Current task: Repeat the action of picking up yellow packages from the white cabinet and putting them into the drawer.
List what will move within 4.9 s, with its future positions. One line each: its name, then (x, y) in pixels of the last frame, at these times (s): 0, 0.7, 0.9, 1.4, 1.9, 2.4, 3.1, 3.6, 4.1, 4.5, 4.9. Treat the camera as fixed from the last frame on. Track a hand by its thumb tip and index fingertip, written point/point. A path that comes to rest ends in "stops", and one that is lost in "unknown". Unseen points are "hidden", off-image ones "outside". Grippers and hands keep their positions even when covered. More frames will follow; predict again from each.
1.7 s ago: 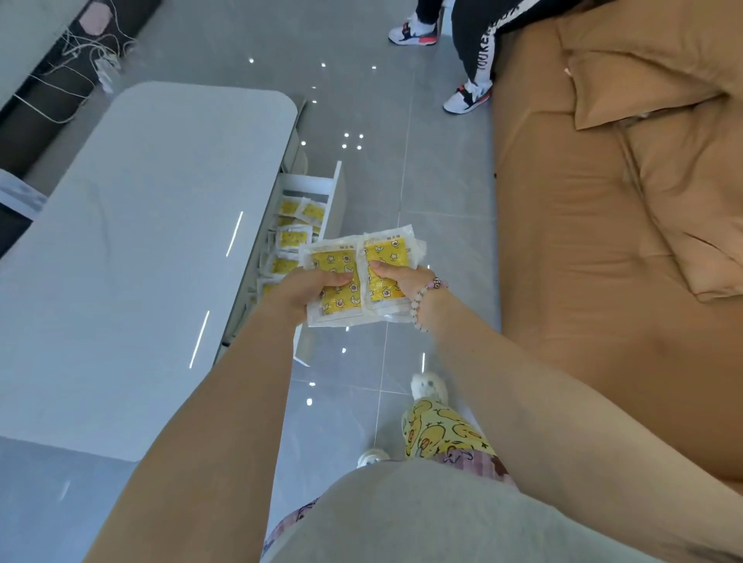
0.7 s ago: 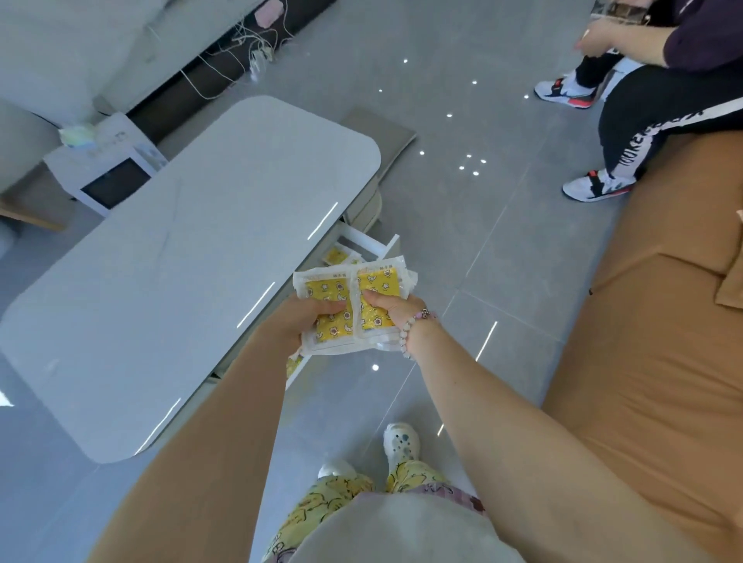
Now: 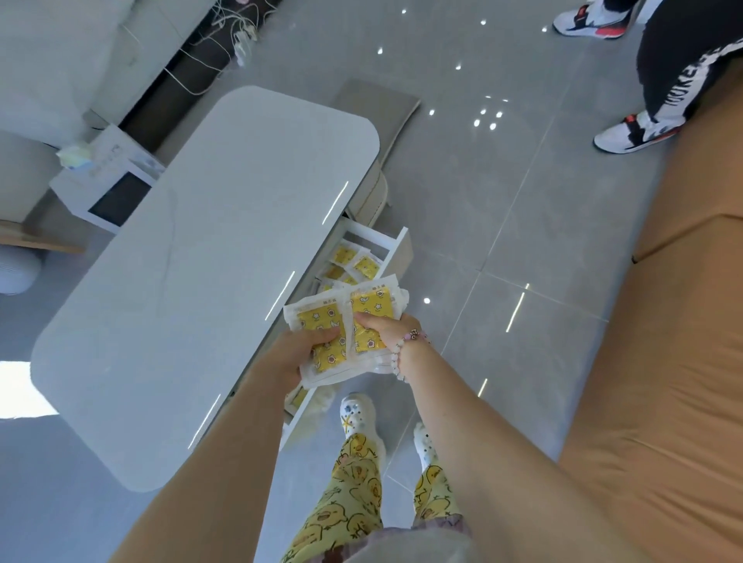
stack of yellow packets: (322, 337) (235, 248) (239, 240) (285, 251) (312, 258) (319, 258) (315, 254) (301, 249) hidden hidden hidden
stack of yellow packets: (375, 318) (274, 231) (273, 224) (310, 241) (330, 251) (337, 250) (335, 245) (321, 230) hidden hidden hidden
left hand: (342, 333)/(340, 326) (291, 273)/(295, 273) (296, 268)/(300, 268) (325, 285)/(325, 283) (342, 280)/(335, 288) (343, 282)/(328, 293) (340, 280)/(320, 293) unknown
right hand: (356, 308)/(379, 325) (294, 250)/(324, 263) (308, 252)/(313, 259) (331, 265)/(351, 271) (350, 270)/(365, 271) (357, 270)/(367, 262) (358, 266)/(370, 245) unknown

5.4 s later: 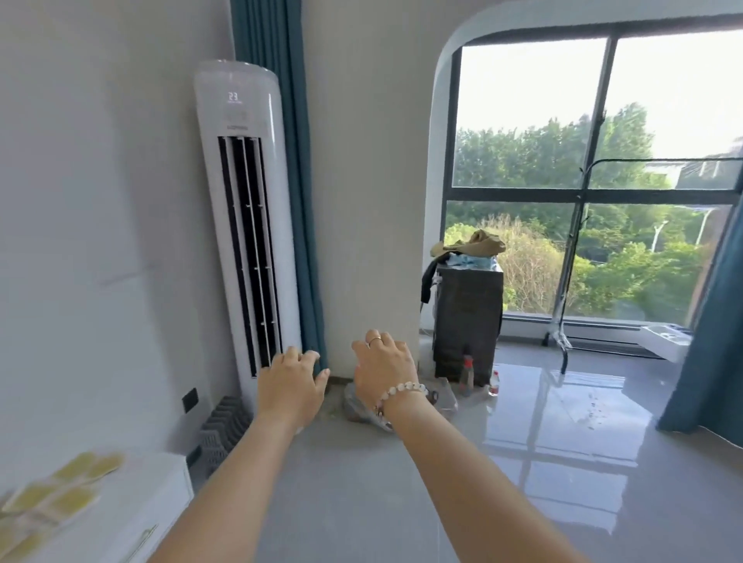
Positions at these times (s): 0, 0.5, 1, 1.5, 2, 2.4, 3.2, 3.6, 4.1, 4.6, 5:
left hand: (325, 361)/(314, 347) (259, 336)/(246, 334) (183, 329)/(172, 328) (137, 325)/(125, 327) (83, 346)/(71, 352) (47, 385)/(35, 393) (65, 487)/(35, 510) (77, 489)/(39, 519) (76, 490)/(45, 512) (79, 490)/(69, 495) (68, 501)/(53, 513)
right hand: (361, 360)/(356, 345) (279, 322)/(273, 313) (216, 318)/(211, 314) (168, 313)/(164, 311) (123, 330)/(118, 330) (100, 365)/(92, 367) (111, 451)/(105, 447) (98, 472)/(101, 463) (100, 474)/(102, 468) (102, 471)/(102, 468) (105, 473)/(100, 461)

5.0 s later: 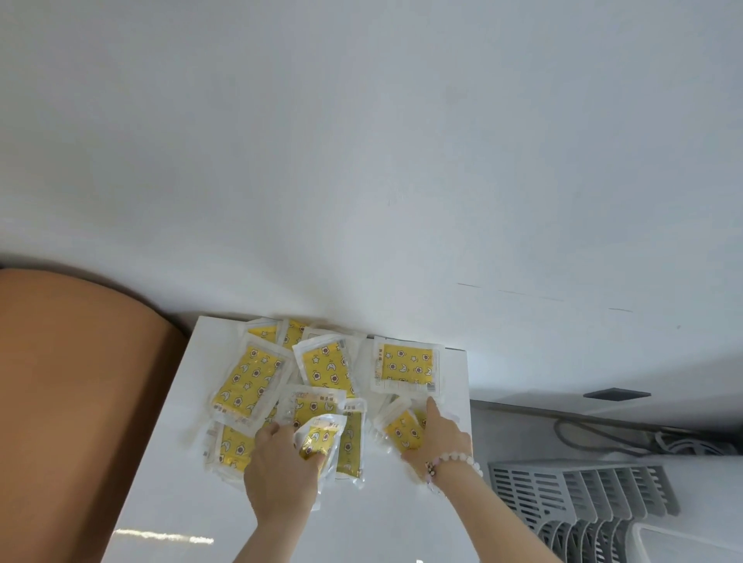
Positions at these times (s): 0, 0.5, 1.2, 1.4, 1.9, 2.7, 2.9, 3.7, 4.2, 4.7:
stack of yellow packets: (317, 447) (327, 443) (363, 442) (432, 429) outside hidden hidden hidden hidden hidden
stack of yellow packets: (409, 434) (413, 445) (453, 453) (545, 483) hidden hidden hidden hidden hidden hidden
left hand: (322, 445)/(300, 436) (330, 441)/(311, 425) (369, 437)/(354, 417) (448, 425)/(425, 430) outside unknown
right hand: (399, 442)/(425, 394) (401, 450)/(431, 429) (429, 454)/(446, 454) (503, 442)/(524, 470) outside unknown

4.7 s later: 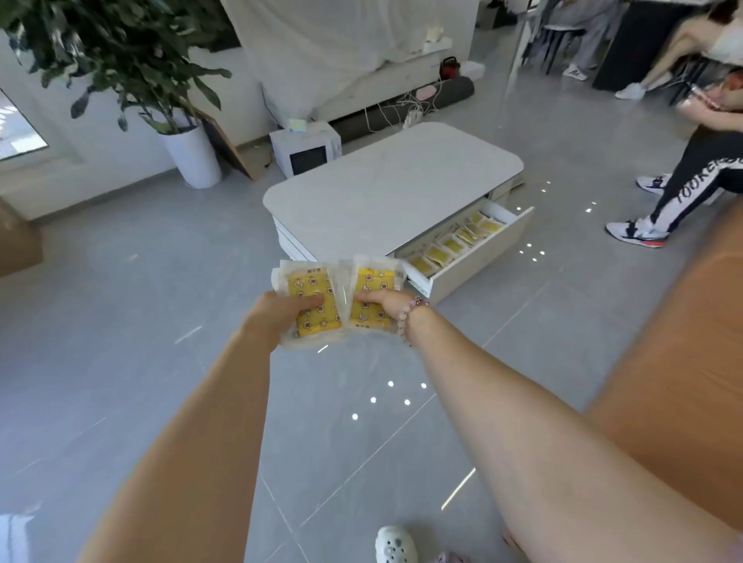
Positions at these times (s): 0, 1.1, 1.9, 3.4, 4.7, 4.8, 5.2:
stack of yellow packets: (312, 302) (396, 197) (452, 167) (444, 180) (435, 230) (434, 226) (430, 224)
stack of yellow packets: (374, 296) (435, 191) (485, 157) (472, 180) (444, 230) (444, 226) (445, 220)
left hand: (324, 299)/(314, 296) (404, 205)/(400, 205) (456, 181)/(452, 185) (438, 224)/(438, 225) (429, 267)/(414, 275) (430, 265)/(412, 271) unknown
right hand: (348, 291)/(354, 296) (421, 211)/(424, 214) (469, 181)/(469, 187) (473, 208)/(476, 212) (450, 251)/(455, 247) (454, 248)/(456, 242) unknown

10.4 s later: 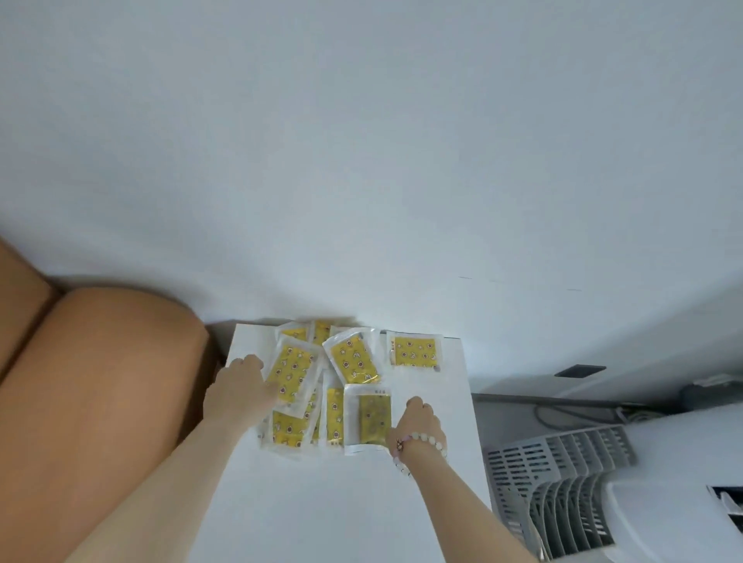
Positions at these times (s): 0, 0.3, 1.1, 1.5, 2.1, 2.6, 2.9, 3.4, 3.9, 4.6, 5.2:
stack of yellow packets: (290, 374) (292, 371) (267, 390) (295, 418) (310, 415) (361, 315) (428, 245) outside hidden hidden hidden
stack of dark yellow packets: (371, 419) (372, 420) (390, 383) (351, 378) (351, 375) (442, 320) (580, 308) outside hidden hidden hidden
left hand: (272, 376)/(258, 358) (298, 382)/(261, 377) (280, 401)/(253, 388) (303, 430)/(279, 425) (303, 428)/(296, 409) (368, 330)/(347, 349) (453, 269)/(436, 257) outside unknown
right hand: (405, 430)/(409, 406) (371, 418)/(397, 408) (381, 388)/(401, 386) (352, 386)/(378, 364) (354, 384)/(365, 380) (425, 321)/(428, 331) (548, 307)/(551, 316) outside unknown

